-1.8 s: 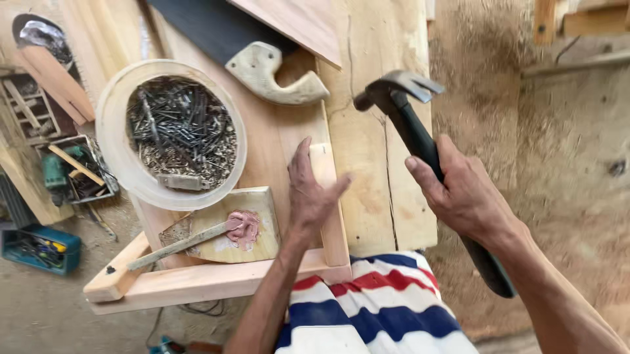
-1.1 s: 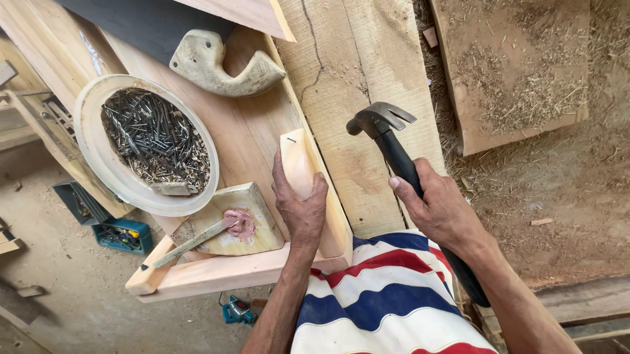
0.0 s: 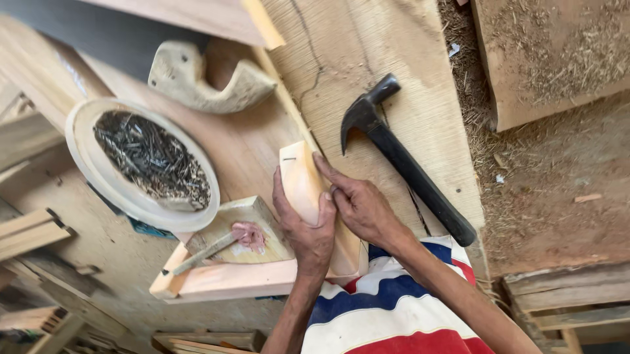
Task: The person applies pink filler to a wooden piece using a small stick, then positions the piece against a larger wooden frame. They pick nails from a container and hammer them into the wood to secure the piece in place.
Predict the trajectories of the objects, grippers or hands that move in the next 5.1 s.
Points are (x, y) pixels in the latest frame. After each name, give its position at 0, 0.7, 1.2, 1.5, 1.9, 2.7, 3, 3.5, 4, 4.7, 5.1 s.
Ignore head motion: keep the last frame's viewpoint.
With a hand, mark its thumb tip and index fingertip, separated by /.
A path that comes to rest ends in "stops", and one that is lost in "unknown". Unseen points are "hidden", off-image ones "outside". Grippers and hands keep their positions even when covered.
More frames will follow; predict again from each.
black-handled claw hammer: (402, 160) (402, 160) (403, 165) (423, 136) (405, 161) (378, 172) (439, 85) outside (466, 134) (432, 198) (428, 228)
left hand: (326, 197)/(277, 170) (328, 201)/(274, 178) (326, 201)/(274, 179) (328, 206)/(273, 182) (327, 202)/(273, 178) (325, 196)/(269, 172) (328, 195)/(270, 171) (335, 194)/(278, 171) (328, 199)/(274, 176) (319, 174)/(271, 153) (305, 149)/(258, 130)
right hand: (335, 191)/(317, 154) (337, 193)/(314, 163) (373, 186)/(381, 165) (402, 172)/(418, 153) (366, 226)/(392, 205) (306, 240)/(345, 225) (336, 229)/(370, 211) (340, 257)/(364, 221) (332, 247)/(361, 213) (392, 245)/(421, 245) (415, 254)/(434, 250)

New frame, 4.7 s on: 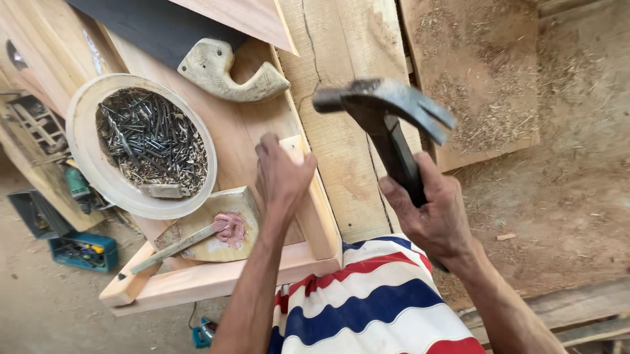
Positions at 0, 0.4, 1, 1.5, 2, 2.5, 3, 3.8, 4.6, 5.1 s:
black-handled claw hammer: (404, 165) (403, 208) (420, 221) (409, 224) (373, 178) (384, 121) (444, 35) (347, 122) (364, 157) (363, 141)
left hand: (310, 158)/(270, 138) (297, 141)/(258, 121) (325, 258)/(307, 245) (316, 249)/(300, 236) (321, 176)/(274, 154) (321, 175)/(276, 153) (322, 173)/(276, 152) (321, 174)/(272, 152) (322, 174)/(272, 152) (332, 175)/(280, 149)
right hand: (382, 180)/(401, 185) (390, 215)/(403, 215) (409, 231)/(420, 223) (400, 235)/(411, 225) (365, 196)/(381, 181) (375, 170)/(385, 167) (368, 145)/(381, 145) (346, 145)/(373, 142) (348, 161)/(377, 167) (344, 152)/(375, 155)

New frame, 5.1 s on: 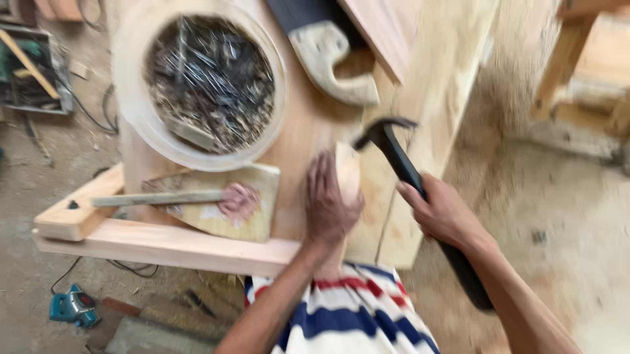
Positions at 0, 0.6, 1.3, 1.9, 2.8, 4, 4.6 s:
black-handled claw hammer: (413, 184) (427, 221) (420, 230) (417, 235) (404, 193) (420, 177) (536, 214)
small steel nail: hidden hidden (272, 109) (334, 147) (338, 152) hidden (339, 156)
left hand: (362, 197)/(330, 155) (240, 115)/(239, 111) (270, 116)/(273, 111) (333, 146)/(336, 145) (338, 151)/(339, 147) (336, 161)/(331, 147) (352, 203)/(323, 167)
right hand: (399, 186)/(417, 199) (420, 230)/(437, 236) (410, 231)/(427, 237) (409, 239)/(421, 245) (394, 210)/(408, 203) (398, 187)/(411, 194) (471, 189)/(459, 192)

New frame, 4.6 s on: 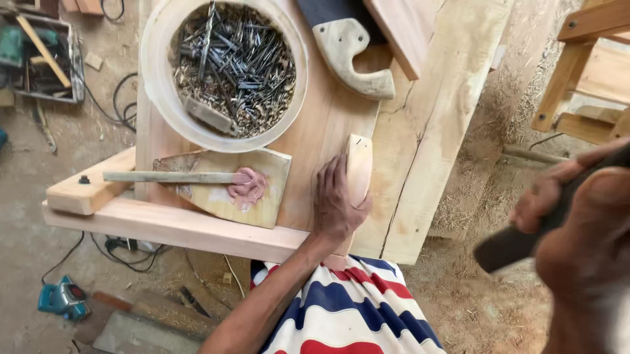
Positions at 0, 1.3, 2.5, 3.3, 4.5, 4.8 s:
black-handled claw hammer: (581, 192) (576, 127) (407, 186) (521, 107) (420, 252) (420, 254)
left hand: (367, 196)/(341, 157) (369, 196)/(341, 155) (368, 196)/(341, 156) (372, 201)/(344, 161) (263, 69)/(258, 73) (239, 73)/(240, 71)
right hand: (510, 167)/(493, 173) (507, 183)/(494, 186) (401, 186)/(414, 194) (461, 130)/(471, 142) (412, 256)/(427, 266) (411, 258)/(423, 272)

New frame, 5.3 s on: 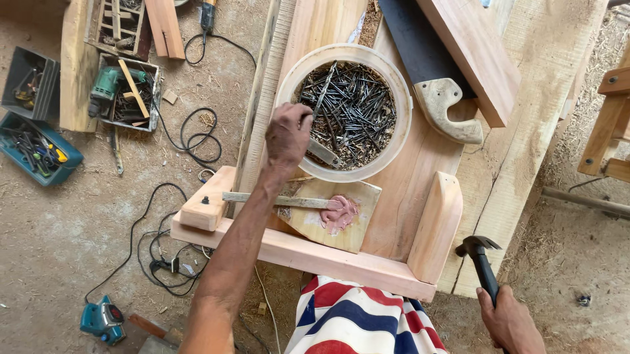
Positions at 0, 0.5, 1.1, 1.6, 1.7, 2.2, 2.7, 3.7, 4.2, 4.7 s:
black-handled claw hammer: (489, 283) (484, 282) (483, 290) (483, 291) (481, 290) (480, 291) (486, 290) (492, 307) (533, 256) (517, 219)
long twist drill bit: (324, 90) (329, 109) (319, 85) (314, 84) stops
short metal nail punch: hidden hidden hidden hidden (361, 128) (336, 138) (387, 168) (442, 168) (449, 172) (448, 175)
left hand: (308, 116)/(307, 113) (325, 140)/(319, 141) (289, 100)/(290, 107) (350, 128)/(356, 127) (358, 134)/(365, 136) (335, 133)/(345, 127) (383, 163)/(389, 159) (443, 176)/(447, 169) (451, 178)/(451, 176) (451, 181)/(454, 177)
right hand: (483, 289)/(497, 304) (477, 289)/(492, 304) (475, 290)/(489, 310) (475, 291)/(487, 311) (474, 292)/(485, 311) (474, 292)/(486, 309) (481, 294)/(494, 305) (485, 298)/(487, 309) (524, 256)/(524, 261) (513, 228)/(525, 239)

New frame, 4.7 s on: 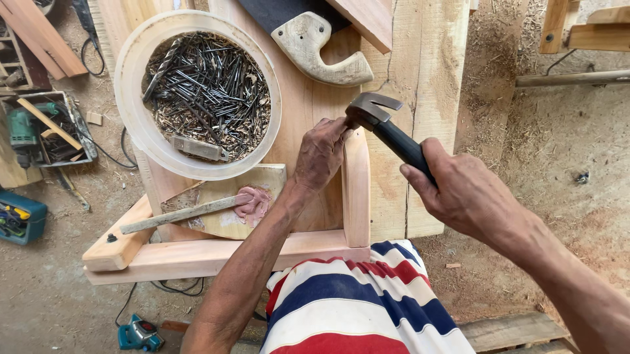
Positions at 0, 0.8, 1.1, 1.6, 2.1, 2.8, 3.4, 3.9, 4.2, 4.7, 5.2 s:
black-handled claw hammer: (418, 159) (437, 152) (475, 160) (452, 162) (454, 162) (441, 141) (544, 58) (480, 136) (463, 125) (533, 61) (493, 202)
short metal nail punch: (348, 126) (355, 126) (330, 118) (355, 127) (358, 125) (361, 127) (366, 123) (354, 120) (362, 119) (365, 122) (234, 126)
left hand: (352, 132)/(354, 126) (352, 135)/(354, 128) (336, 120)/(340, 117) (355, 132)/(354, 126) (358, 131)/(360, 127) (363, 131)/(364, 126) (366, 131)/(363, 128) (359, 125)/(360, 126) (366, 127)/(364, 128) (364, 130)/(363, 128) (247, 123)/(246, 122)
right hand: (413, 172)/(433, 178) (434, 150)/(454, 151) (453, 174)/(474, 185) (437, 174)/(454, 175) (440, 173)/(460, 183) (430, 149)/(451, 158) (470, 90)/(478, 100) (468, 151)/(489, 160) (453, 140)/(477, 153) (450, 68)/(455, 86) (475, 204)/(490, 209)

